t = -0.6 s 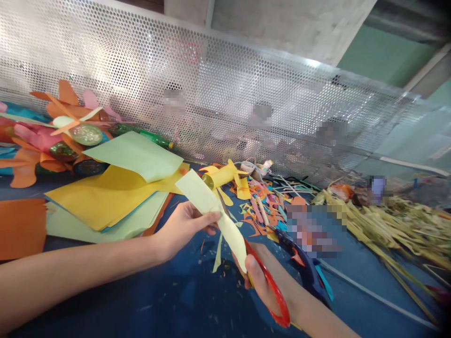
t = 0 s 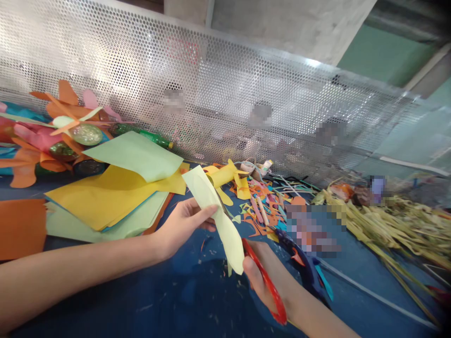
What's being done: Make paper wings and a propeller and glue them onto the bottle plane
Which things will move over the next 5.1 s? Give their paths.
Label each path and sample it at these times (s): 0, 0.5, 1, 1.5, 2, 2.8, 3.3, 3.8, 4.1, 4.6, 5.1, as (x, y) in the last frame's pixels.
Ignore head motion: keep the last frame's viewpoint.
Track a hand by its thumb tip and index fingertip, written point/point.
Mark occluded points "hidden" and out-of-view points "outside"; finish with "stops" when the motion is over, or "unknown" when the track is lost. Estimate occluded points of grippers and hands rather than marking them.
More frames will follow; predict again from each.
light green paper propeller strip: (219, 216) (217, 216) (214, 217) (210, 214) (210, 217) (218, 227) (218, 229) (217, 230) (216, 226) (226, 226) (226, 221)
left hand: (219, 207)/(222, 211) (218, 205)/(222, 209) (216, 204)/(221, 206) (215, 202)/(218, 206) (212, 199)/(215, 208) (221, 212)/(222, 222) (222, 215)/(223, 224) (222, 215)/(223, 225) (222, 214)/(224, 219) (222, 215)/(224, 218) (223, 219)/(225, 218)
right hand: (240, 255)/(242, 272) (237, 256)/(237, 270) (238, 258)/(249, 269) (237, 263)/(252, 268) (236, 262)/(252, 269) (242, 257)/(240, 272) (241, 258)/(243, 272) (242, 258)/(245, 273) (244, 257)/(245, 273) (241, 255)/(245, 273) (243, 247)/(240, 271)

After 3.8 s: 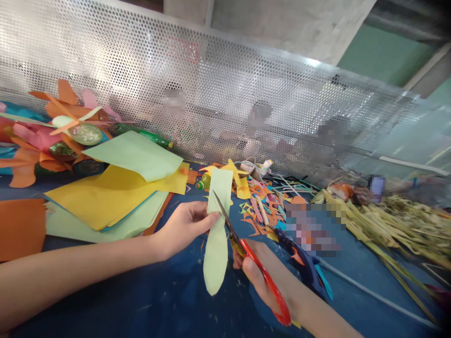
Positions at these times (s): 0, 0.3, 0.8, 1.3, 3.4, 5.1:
light green paper propeller strip: (217, 229) (215, 225) (225, 225) (226, 221) (225, 226) (226, 254)
left hand: (221, 215)/(223, 224) (222, 214)/(224, 219) (222, 215)/(224, 217) (223, 218)/(225, 218) (217, 205)/(224, 213) (219, 210)/(221, 222)
right hand: (241, 257)/(245, 272) (244, 256)/(244, 273) (241, 254)/(244, 273) (243, 246)/(240, 271) (238, 249)/(247, 272) unknown

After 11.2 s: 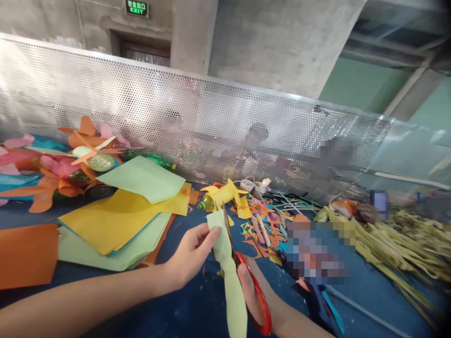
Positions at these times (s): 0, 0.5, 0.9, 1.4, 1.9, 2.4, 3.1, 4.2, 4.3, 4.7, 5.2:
light green paper propeller strip: (230, 272) (229, 276) (230, 280) (221, 264) (218, 258) (206, 251) (194, 225) (181, 210) stops
red and yellow handled scissors: (241, 265) (241, 263) (240, 261) (240, 259) (240, 253) stops
left hand: (220, 228)/(222, 243) (221, 233)/(221, 252) (222, 233)/(222, 250) (221, 227)/(222, 245) (221, 224)/(222, 242) (218, 219)/(220, 239) (210, 210)/(208, 203) (214, 210)/(215, 226) (215, 212)/(217, 225) stops

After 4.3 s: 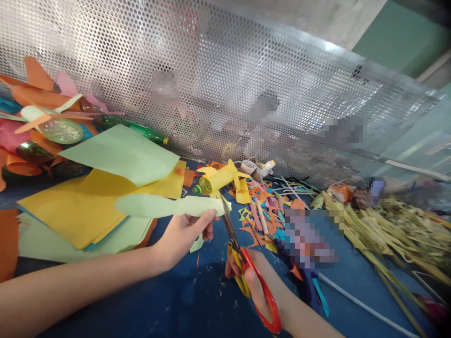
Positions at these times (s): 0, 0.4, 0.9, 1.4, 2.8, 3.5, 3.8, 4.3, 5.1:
light green paper propeller strip: (171, 207) (174, 207) (174, 208) (174, 208) (179, 192) (186, 185) (188, 185) (191, 192) (196, 196)
left hand: (214, 210)/(216, 224) (217, 213)/(216, 226) (217, 213)/(216, 228) (216, 214)/(216, 228) (214, 212)/(212, 221) (214, 210)/(209, 219) (212, 199)/(213, 209) (215, 204)/(219, 212) (219, 211)/(222, 221)
right hand: (246, 270)/(238, 281) (247, 269)/(240, 280) (248, 265)/(243, 279) (245, 264)/(243, 278) (238, 262)/(245, 275) (236, 257)/(245, 275) (236, 254)/(246, 274) (242, 260)/(243, 276) (248, 265)/(246, 279)

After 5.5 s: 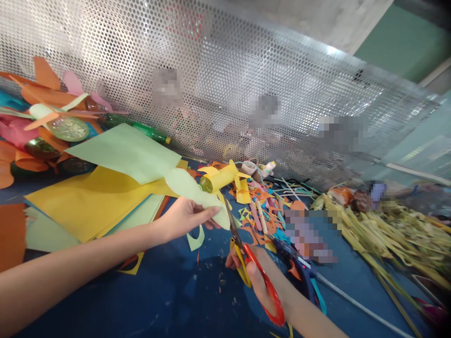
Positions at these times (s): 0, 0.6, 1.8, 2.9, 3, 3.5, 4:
right hand: (248, 260)/(245, 273) (246, 259)/(242, 271) (244, 265)/(243, 274) (243, 265)/(243, 274) stops

